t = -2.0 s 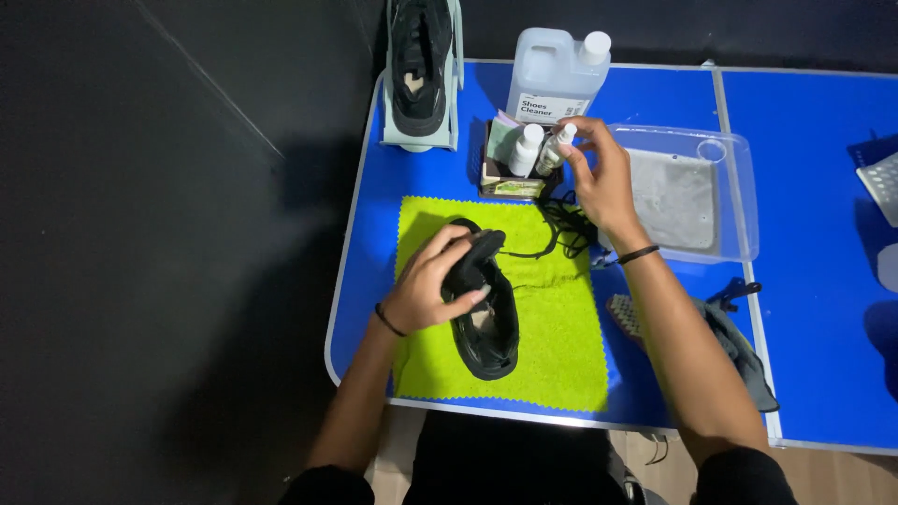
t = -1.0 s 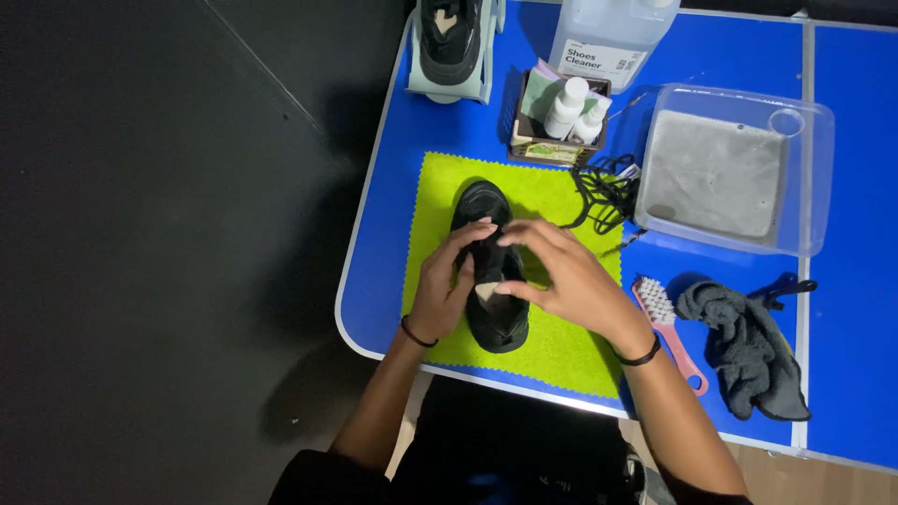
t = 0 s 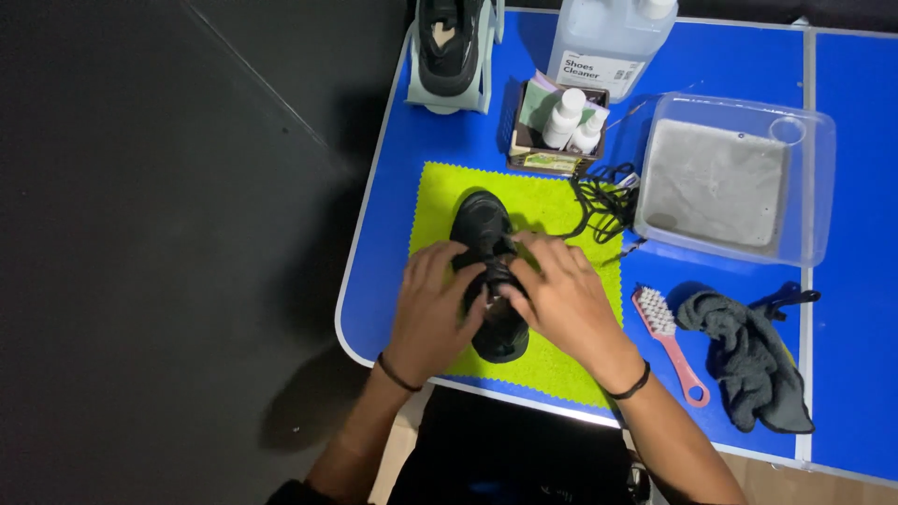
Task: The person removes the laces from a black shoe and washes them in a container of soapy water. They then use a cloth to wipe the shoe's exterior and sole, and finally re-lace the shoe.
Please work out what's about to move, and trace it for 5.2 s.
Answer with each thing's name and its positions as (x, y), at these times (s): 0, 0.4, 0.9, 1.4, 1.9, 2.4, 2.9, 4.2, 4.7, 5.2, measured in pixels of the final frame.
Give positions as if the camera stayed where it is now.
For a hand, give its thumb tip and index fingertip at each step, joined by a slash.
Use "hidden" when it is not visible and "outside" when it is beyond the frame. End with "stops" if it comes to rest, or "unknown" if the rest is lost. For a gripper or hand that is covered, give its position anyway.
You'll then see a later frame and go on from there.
black shoe: (490, 276) (488, 275) (491, 272) (490, 274) (467, 273) (436, 260) stops
black shoelace: (591, 217) (591, 217) (591, 217) (586, 221) (593, 209) (654, 131) (741, 200) (520, 326) (507, 354) (505, 356)
black shoelace: (610, 195) (610, 195) (610, 195) (610, 195) (610, 195) (610, 195) (610, 195) (610, 195) (552, 236) (569, 212)
left hand: (480, 293)/(482, 266) (471, 296)/(469, 244) (464, 277)/(478, 230) (474, 292)/(501, 242) (431, 267)/(460, 238) (412, 261)/(435, 233) (557, 296)/(574, 287) (507, 308)/(509, 324) (500, 334)/(496, 356) (498, 338)/(498, 361)
right hand: (505, 286)/(515, 271) (490, 285)/(492, 276) (493, 281)/(496, 267) (560, 250)/(561, 242) (581, 216)/(581, 204) (824, 64)/(774, 96) outside/(893, 192) (561, 301)/(569, 290) (529, 290)/(523, 286) (627, 176)/(613, 175)

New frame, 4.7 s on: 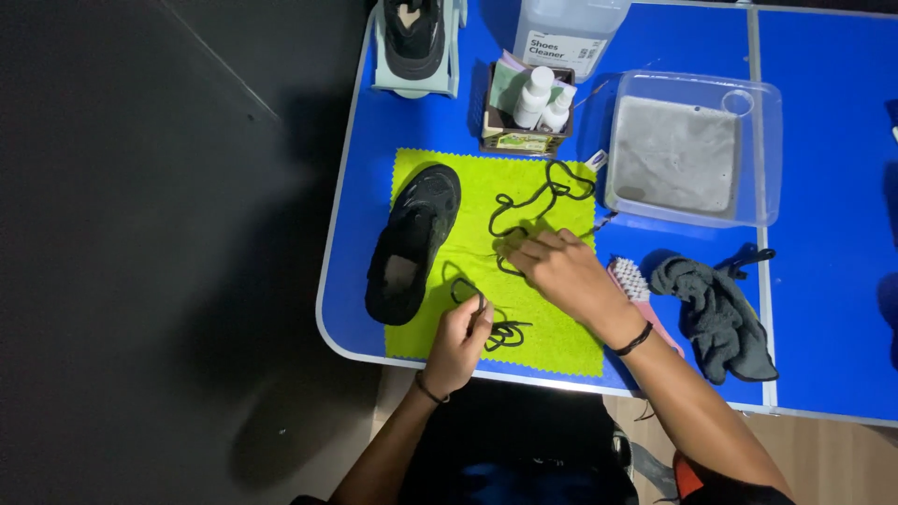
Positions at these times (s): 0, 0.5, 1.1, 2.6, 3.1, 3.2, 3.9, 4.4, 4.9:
black shoelace: (498, 328) (496, 330) (498, 331) (537, 286) (552, 249) (559, 241) (634, 183) stops
black shoelace: (537, 205) (554, 180) (582, 160) stops
left hand: (489, 311)/(487, 333) (487, 315)/(488, 338) (486, 317)/(487, 340) (546, 250)/(536, 271) (528, 257)/(515, 206) (518, 268)/(516, 208) (514, 303)/(530, 276) stops
right hand: (515, 265)/(508, 262) (601, 147)/(588, 147) (525, 221)/(514, 211) (528, 304)/(533, 235) (575, 246)/(561, 231) (580, 242)/(567, 229) (660, 170)/(651, 166) (634, 161)/(648, 149) (624, 191)/(623, 171)

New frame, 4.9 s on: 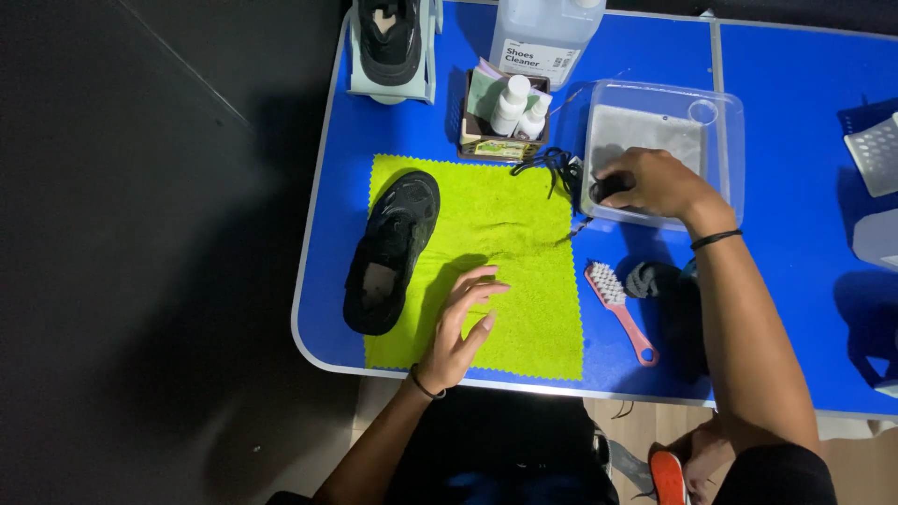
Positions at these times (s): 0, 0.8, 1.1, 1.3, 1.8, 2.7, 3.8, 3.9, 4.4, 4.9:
black shoelace: (610, 185) (612, 152) (604, 187) (601, 193) (606, 179) (626, 192) (645, 160) (647, 163) (661, 150) (647, 159)
right hand: (600, 198)/(599, 178) (608, 157)/(605, 142) (605, 193)/(596, 184) (606, 198)/(594, 191) (606, 196)/(603, 164) (620, 190)/(606, 183) (639, 156)/(633, 142) (637, 154)/(631, 147) (636, 130)/(644, 140) (620, 140)/(625, 152)

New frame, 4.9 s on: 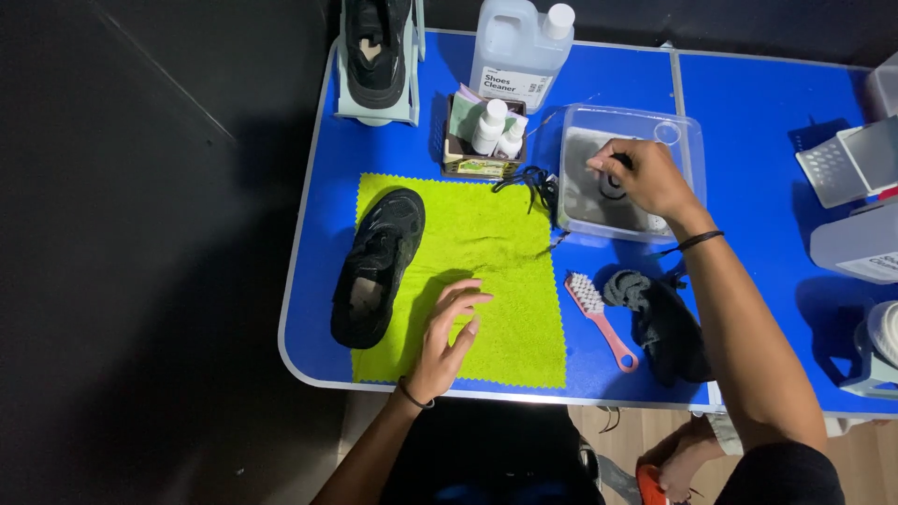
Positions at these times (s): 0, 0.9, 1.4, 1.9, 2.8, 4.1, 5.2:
black shoelace: (616, 174) (631, 177) (635, 178) (623, 154) (635, 163) (609, 180) (591, 198)
right hand: (591, 157)/(596, 168) (628, 126)/(615, 154) (643, 116)/(625, 131) (619, 161)/(616, 136) (633, 147)/(622, 152) (594, 171)/(593, 161) (590, 200)/(574, 197)

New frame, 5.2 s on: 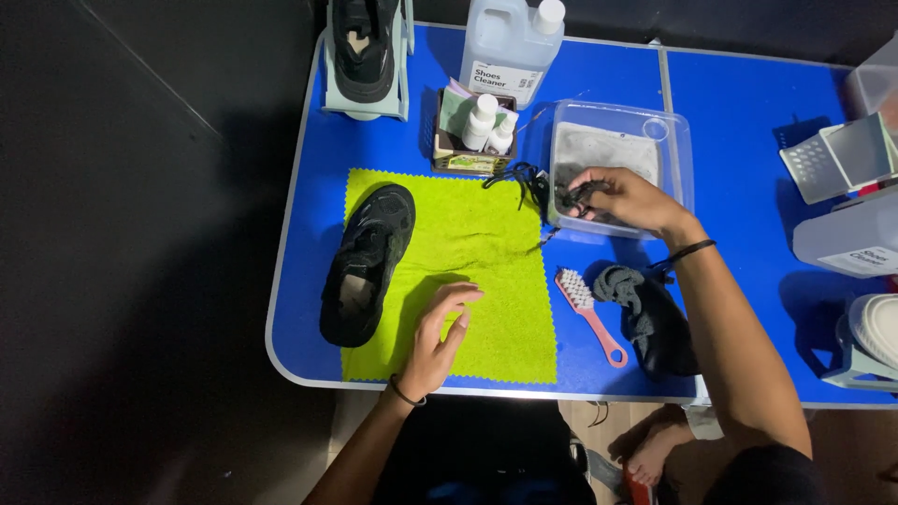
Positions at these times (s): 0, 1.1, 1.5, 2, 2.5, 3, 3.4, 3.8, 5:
black shoelace: (584, 195) (582, 193) (589, 179) (597, 171) (602, 168) (611, 157) (606, 143) (585, 147) hidden
left hand: (463, 312)/(485, 292) (461, 314)/(482, 294) (463, 312)/(484, 293) (463, 312)/(485, 293) (463, 312)/(485, 294) (494, 285)/(512, 268) (562, 170)/(585, 169) (564, 136)/(580, 134) (642, 114)/(626, 169)
right hand: (582, 197)/(567, 194) (566, 180)/(571, 194) (566, 167)/(588, 196) (573, 178)/(592, 185) (578, 168)/(602, 182) (598, 154)/(612, 161) (592, 142)/(603, 137) (572, 145)/(583, 128) (679, 148)/(680, 128)

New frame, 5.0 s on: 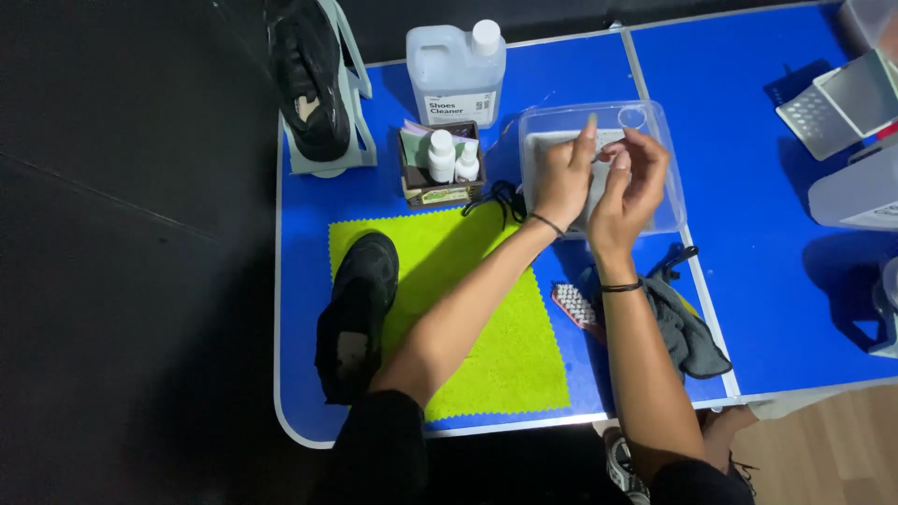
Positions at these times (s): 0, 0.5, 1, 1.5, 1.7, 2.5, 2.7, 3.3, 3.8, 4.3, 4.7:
black shoelace: hidden (583, 169) hidden hidden hidden hidden hidden (564, 164) (458, 241) (459, 270) (451, 282)
dark grey cloth: (679, 325) (679, 325) (679, 325) (679, 325) (679, 325) (679, 325) (679, 325) (679, 325) (679, 325) (652, 335) (528, 357)
left hand: (589, 122)/(589, 179) (595, 129)/(604, 108) (583, 122)/(602, 130) (569, 113)/(595, 124) (559, 106)/(587, 116) (593, 114)/(610, 132) (592, 114)/(606, 129) (548, 117)/(558, 109) (468, 249)/(464, 216) (469, 266)/(481, 247) (438, 273)/(464, 248)
right hand: (629, 154)/(627, 133) (641, 152)/(645, 132) (636, 154)/(640, 134) (631, 159)/(629, 135) (604, 161)/(603, 135) (638, 158)/(642, 129) (639, 158)/(646, 127) (621, 161)/(633, 128) (653, 274)/(649, 255) (684, 305)/(684, 303) (594, 258)/(580, 250)

